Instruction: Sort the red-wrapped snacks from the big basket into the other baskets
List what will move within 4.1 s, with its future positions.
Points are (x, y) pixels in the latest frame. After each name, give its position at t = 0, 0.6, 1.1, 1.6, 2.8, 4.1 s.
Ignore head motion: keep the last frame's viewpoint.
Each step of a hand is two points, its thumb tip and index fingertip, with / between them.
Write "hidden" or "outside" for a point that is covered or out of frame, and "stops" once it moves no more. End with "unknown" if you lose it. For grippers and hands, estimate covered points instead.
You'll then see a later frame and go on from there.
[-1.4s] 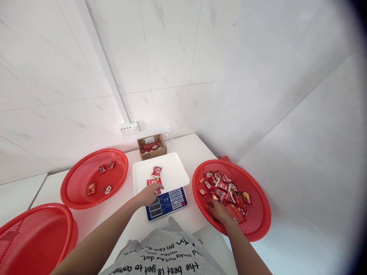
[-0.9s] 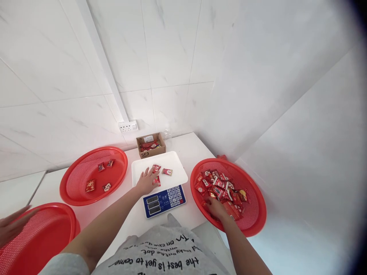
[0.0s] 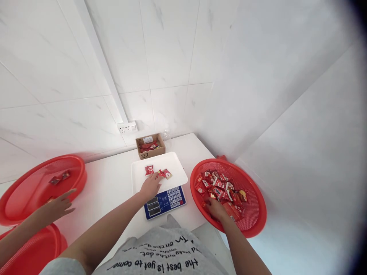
small red snack packet: (149, 170) (159, 168) (155, 171) stops
flat red snack packet: (160, 174) (164, 179) hidden hidden (146, 180) (146, 180)
red and white snack packet: (167, 174) (167, 174) (160, 178) stops
left hand: (159, 184)/(163, 178) (168, 184)/(169, 175) (151, 184)/(155, 174) (161, 184)/(163, 173) (157, 216)/(159, 205) (159, 194)/(157, 188)
right hand: (207, 205)/(205, 204) (208, 205)/(205, 203) (207, 204)/(204, 203) (207, 204)/(205, 204) (200, 196)/(200, 201) (184, 216)/(182, 215)

